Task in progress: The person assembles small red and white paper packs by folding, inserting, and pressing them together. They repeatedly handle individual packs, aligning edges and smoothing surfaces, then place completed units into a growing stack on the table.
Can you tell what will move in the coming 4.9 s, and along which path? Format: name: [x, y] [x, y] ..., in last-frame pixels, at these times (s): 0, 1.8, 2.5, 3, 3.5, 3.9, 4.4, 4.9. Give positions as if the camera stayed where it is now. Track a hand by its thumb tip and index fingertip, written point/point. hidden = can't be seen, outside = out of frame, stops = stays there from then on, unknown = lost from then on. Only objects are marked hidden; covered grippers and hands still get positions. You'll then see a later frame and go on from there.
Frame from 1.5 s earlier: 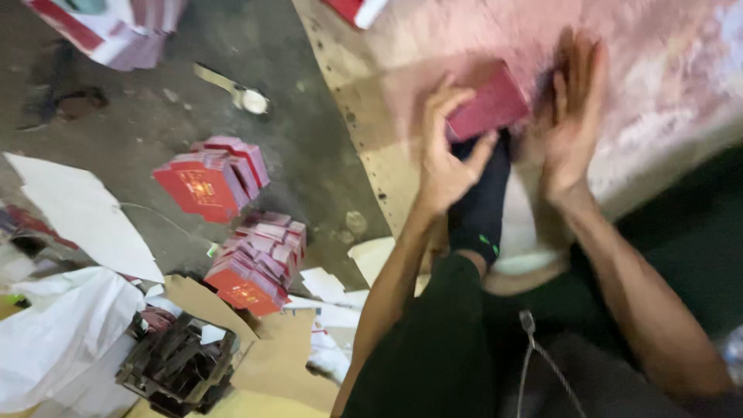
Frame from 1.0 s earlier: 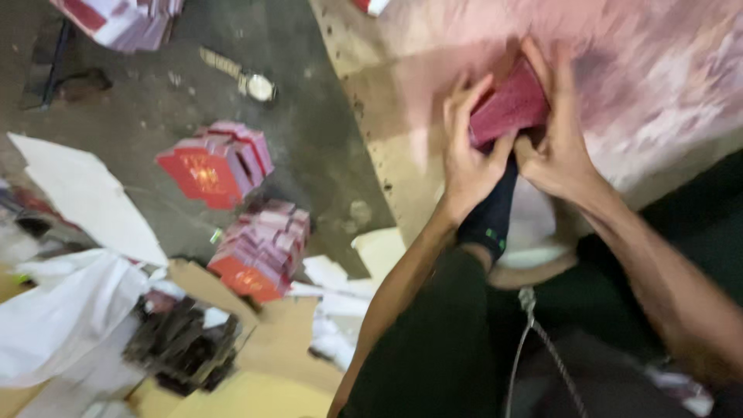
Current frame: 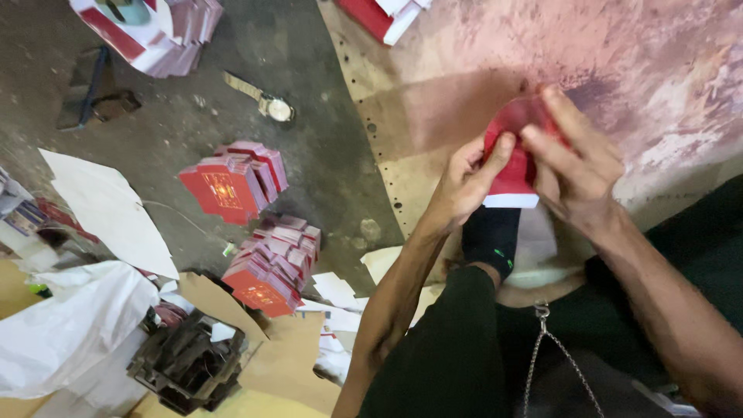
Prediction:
stack of red and white paper blanks: hidden hidden hidden [567, 66] [547, 105] [544, 120] [534, 116] [563, 140]

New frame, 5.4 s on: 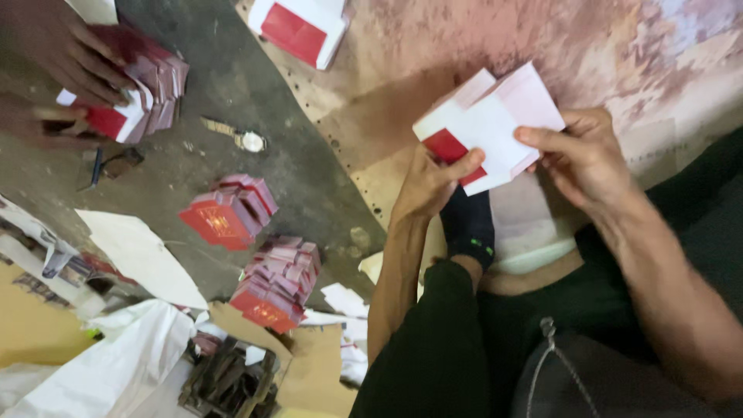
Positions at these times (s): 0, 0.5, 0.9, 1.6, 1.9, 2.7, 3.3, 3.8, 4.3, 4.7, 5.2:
stack of red and white paper blanks: [488, 129] [483, 120] [516, 124] [574, 60] [571, 62] [549, 66] [557, 64] [563, 67] [566, 61] [569, 53] [568, 43]
round black and brown stone: hidden hidden hidden hidden hidden hidden hidden hidden hidden [638, 57] [587, 82]
left hand: [479, 151]/[475, 125] [484, 139]/[472, 118] [489, 144]/[481, 137] [538, 92]/[533, 65] [535, 88]/[523, 56] [515, 134]/[542, 109] [518, 132]/[559, 72] [515, 128]/[546, 77] [538, 109]/[548, 78] [549, 106]/[531, 31] [538, 108]/[512, 30]
right hand: [521, 134]/[520, 128] [517, 124]/[528, 122] [519, 135]/[532, 126] [564, 76]/[642, 39] [560, 77]/[580, 60] [575, 90]/[629, 30] [614, 99]/[672, 45] [686, 118]/outside [600, 113]/[658, 68] [577, 88]/[613, 37] [555, 88]/[595, 29]

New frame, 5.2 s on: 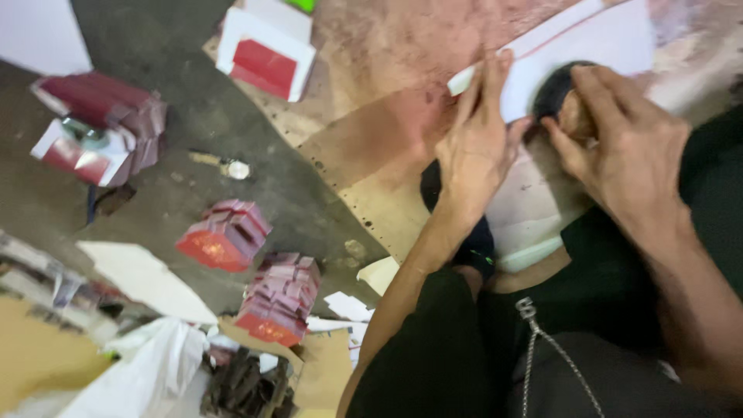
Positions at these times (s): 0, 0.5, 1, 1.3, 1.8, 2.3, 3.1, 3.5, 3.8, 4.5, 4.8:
stack of red and white paper blanks: [551, 60] [532, 58] [538, 76] [555, 71] [524, 94] [545, 82] [543, 71] [541, 74] [545, 79] [544, 61] [555, 83]
round black and brown stone: [571, 102] [615, 55] [715, 63] [653, 62] [560, 60] [624, 73] [650, 94] [649, 39] [631, 72] [589, 96] hidden
left hand: [527, 124]/[492, 53] [513, 119]/[549, 74] [500, 141]/[556, 97] [520, 124]/[542, 61] [525, 134]/[495, 67] [518, 119]/[553, 67] [504, 118]/[555, 72] [507, 146]/[561, 99] [503, 145]/[552, 97] [523, 126]/[502, 71] [520, 122]/[519, 93]
right hand: [541, 108]/[575, 52] [612, 92]/[640, 46] [663, 90]/[680, 47] [554, 112]/[577, 74] [547, 109]/[575, 57] [599, 81]/[636, 35] [621, 74]/[663, 21] [639, 91]/[674, 43] [618, 102]/[672, 51] [570, 127]/[623, 86] [543, 92]/[601, 31]

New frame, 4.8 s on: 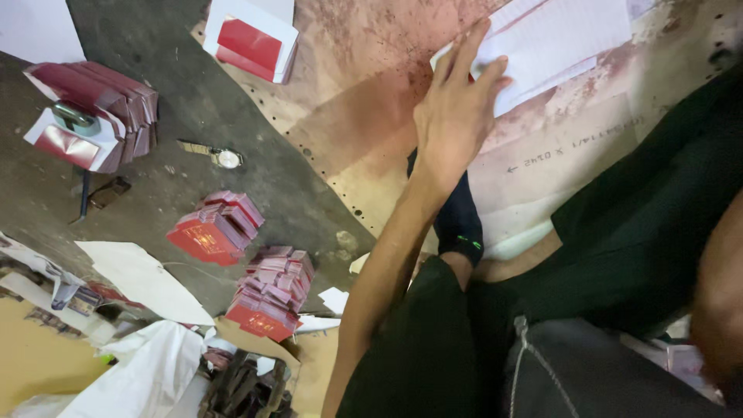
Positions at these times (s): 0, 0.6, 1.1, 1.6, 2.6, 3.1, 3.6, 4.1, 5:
stack of red and white paper blanks: [540, 49] [532, 60] [582, 37] [581, 21] [479, 145] [454, 99] [412, 141] [431, 109] [423, 123]
left hand: [507, 92]/[503, 61] [470, 97]/[463, 64] [501, 72]/[503, 10] [520, 38]/outside [421, 186]/[428, 140] [446, 139]/[444, 121] [401, 179]/[384, 138] [417, 157]/[410, 134] [396, 157]/[393, 137]
right hand: [528, 58]/outside [545, 97]/outside [544, 113]/[572, 13] [566, 110]/[601, 45] [504, 156]/[504, 142] [445, 136]/[467, 116] [457, 204]/[466, 147] [488, 131]/[490, 109] [469, 145]/[468, 123]

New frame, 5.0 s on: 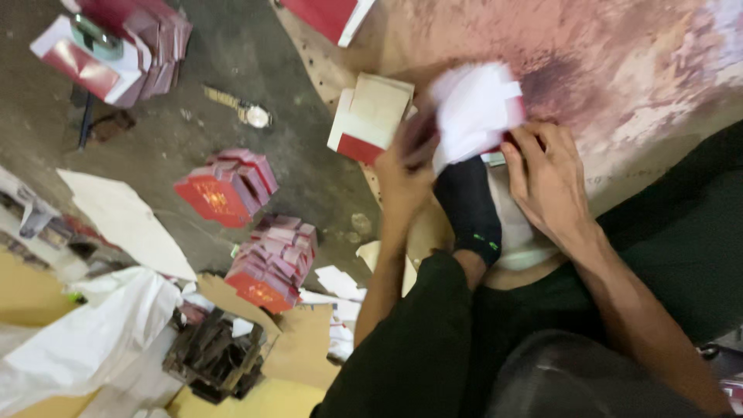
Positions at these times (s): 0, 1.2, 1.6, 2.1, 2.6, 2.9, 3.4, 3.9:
stack of red and white paper blanks: [462, 116] [488, 122] [455, 99] [464, 98] [460, 110] [496, 129] [486, 130] [483, 126]
left hand: [425, 147]/[427, 125] [464, 147]/[448, 134] [438, 142]/[431, 132] [456, 145]/[443, 131] [471, 154]/[445, 130] [465, 145]/[461, 138] [465, 147]/[452, 142] [462, 144]/[451, 140]
right hand: [512, 149]/[516, 126] [533, 137]/[527, 124] [523, 146]/[519, 124] [527, 141]/[525, 128] [525, 143]/[525, 128] [530, 152]/[527, 130] [526, 139]/[524, 130] [526, 139]/[522, 127]

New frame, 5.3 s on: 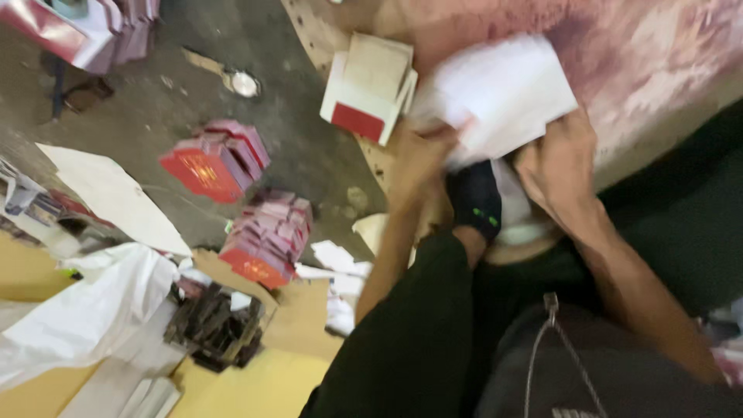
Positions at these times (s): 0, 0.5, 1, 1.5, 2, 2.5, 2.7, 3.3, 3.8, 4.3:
stack of red and white paper blanks: [499, 102] [492, 107] [494, 108] [489, 110] [489, 105] [489, 117] [501, 105] [492, 115] [491, 120] [490, 111]
left hand: [461, 119]/[450, 103] [465, 124]/[460, 109] [468, 132]/[459, 130] [471, 132]/[455, 117] [467, 113]/[435, 86] [472, 119]/[453, 97] [466, 115]/[452, 103] [470, 116]/[446, 114] [472, 119]/[452, 100] [462, 107]/[445, 91]
right hand: [537, 138]/[532, 116] [529, 129]/[531, 116] [534, 130]/[534, 112] [534, 123]/[537, 109] [536, 124]/[538, 100] [529, 130]/[530, 108] [531, 143]/[529, 118] [530, 124]/[532, 101] [534, 129]/[537, 100] [522, 134]/[536, 102]

